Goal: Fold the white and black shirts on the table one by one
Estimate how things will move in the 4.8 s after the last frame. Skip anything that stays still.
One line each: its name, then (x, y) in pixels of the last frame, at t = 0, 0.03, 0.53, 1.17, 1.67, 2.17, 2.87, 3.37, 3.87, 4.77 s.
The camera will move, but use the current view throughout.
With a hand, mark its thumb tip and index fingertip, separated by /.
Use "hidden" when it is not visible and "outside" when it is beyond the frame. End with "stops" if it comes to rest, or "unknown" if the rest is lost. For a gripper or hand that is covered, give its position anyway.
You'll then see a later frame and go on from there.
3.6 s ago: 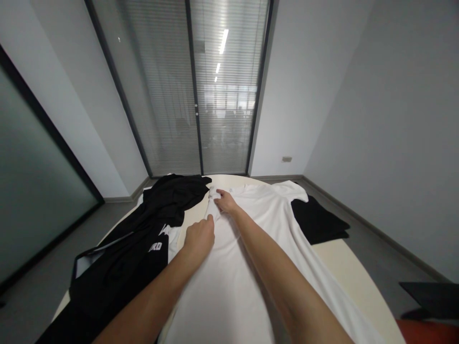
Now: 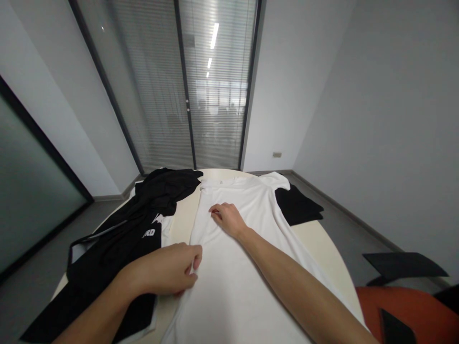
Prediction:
left hand: (191, 277)/(196, 273) (195, 275)/(201, 271) (196, 295)/(208, 294) (190, 306)/(200, 292) outside/(217, 313) outside (221, 280)/(224, 278) (215, 258)/(223, 251) (217, 248)/(218, 230) (211, 243)/(199, 248)
right hand: (213, 214)/(210, 212) (213, 214)/(210, 212) (217, 213)/(210, 211) (217, 215)/(209, 213) (217, 214)/(209, 213) (218, 213)/(211, 211) (218, 211)/(212, 209) (219, 209)/(215, 203) (211, 212)/(217, 201) (211, 201)/(216, 193)

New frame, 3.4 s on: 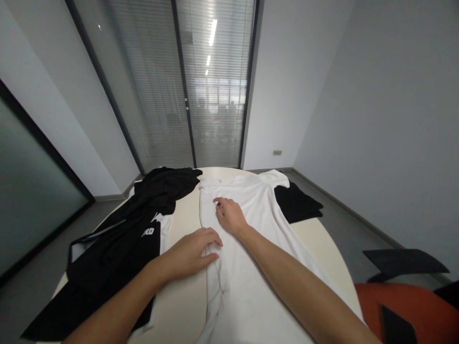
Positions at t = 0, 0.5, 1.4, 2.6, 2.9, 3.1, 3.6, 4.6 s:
white T-shirt: (242, 252) (243, 250) (239, 243) (244, 244) (244, 244) (243, 244) (242, 242) (239, 236)
left hand: (214, 256)/(221, 249) (216, 247)/(217, 228) (210, 241)/(198, 246) (201, 242)/(202, 236) (200, 240)/(202, 240) (199, 240)/(200, 241) (202, 239)/(204, 236) (205, 247)/(209, 239)
right hand: (218, 207)/(214, 201) (210, 211)/(216, 199) (210, 199)/(215, 191) (224, 258)/(221, 258) (227, 256)/(217, 258) (226, 250)/(211, 246) (220, 209)/(220, 211) (219, 194)/(218, 188)

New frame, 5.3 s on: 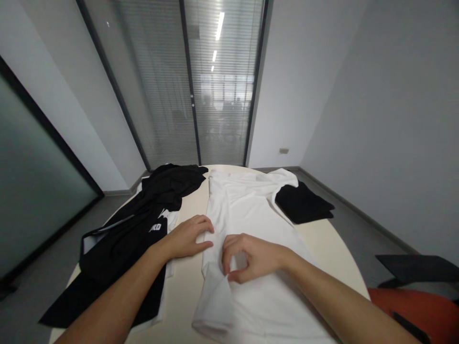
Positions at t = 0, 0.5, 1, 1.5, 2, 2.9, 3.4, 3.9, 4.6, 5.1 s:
white T-shirt: (252, 237) (253, 242) (254, 243) (254, 245) (254, 249) (256, 249) (250, 245) (249, 243) (248, 242) (245, 233)
left hand: (211, 244)/(214, 235) (211, 244)/(214, 235) (211, 235)/(213, 229) (212, 243)/(220, 224) (215, 242)/(218, 219) (219, 257)/(215, 217) (221, 258)/(216, 219) (222, 257)/(221, 224) (228, 271)/(230, 232) (223, 236)/(222, 215)
right hand: (230, 282)/(226, 280) (219, 342)/(212, 309) outside outside unknown

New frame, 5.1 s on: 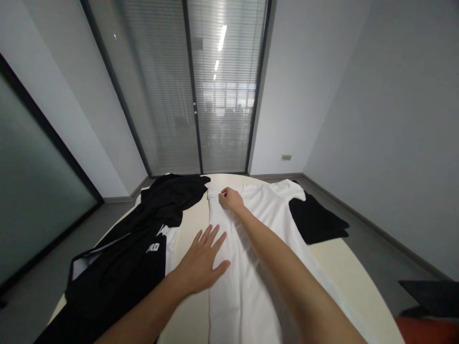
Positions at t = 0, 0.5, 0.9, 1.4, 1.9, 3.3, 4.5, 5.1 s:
white T-shirt: (251, 256) (251, 245) (252, 246) (250, 245) (251, 246) (262, 273) (258, 264) (260, 265)
right hand: (221, 195)/(222, 194) (220, 187)/(217, 185) (212, 190)/(214, 185) (214, 182)/(216, 178) (206, 193)/(205, 189) (235, 215)/(230, 211) (240, 219)/(239, 210) (240, 219)/(240, 210)

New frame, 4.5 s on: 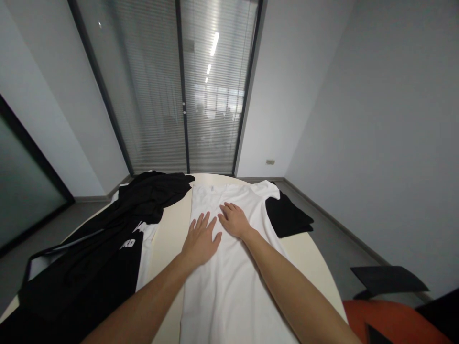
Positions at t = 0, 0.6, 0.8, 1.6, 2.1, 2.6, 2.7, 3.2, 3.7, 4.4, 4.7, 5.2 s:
right hand: (220, 214)/(220, 206) (220, 215)/(220, 206) (221, 213)/(221, 205) (268, 196)/(268, 187) (266, 191)/(263, 182) (253, 188)/(249, 182) (250, 190)/(246, 185) (250, 203)/(241, 195) (251, 202)/(251, 204) (253, 192)/(254, 191) (247, 193)/(244, 188) (228, 198)/(222, 191)

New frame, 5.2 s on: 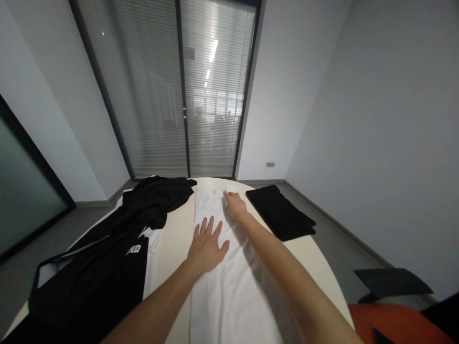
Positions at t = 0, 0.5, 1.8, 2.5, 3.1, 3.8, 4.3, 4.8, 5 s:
white T-shirt: (231, 258) (230, 258) (225, 252) (224, 246) (224, 250) (223, 251) (221, 253) (214, 254) (214, 254)
right hand: (231, 202)/(225, 195) (227, 208)/(231, 203) (218, 216)/(223, 205) (232, 211)/(235, 205) (246, 246)/(249, 240) (247, 255)/(239, 249) (259, 289)/(251, 263) (246, 302)/(235, 279) (256, 320)/(249, 285)

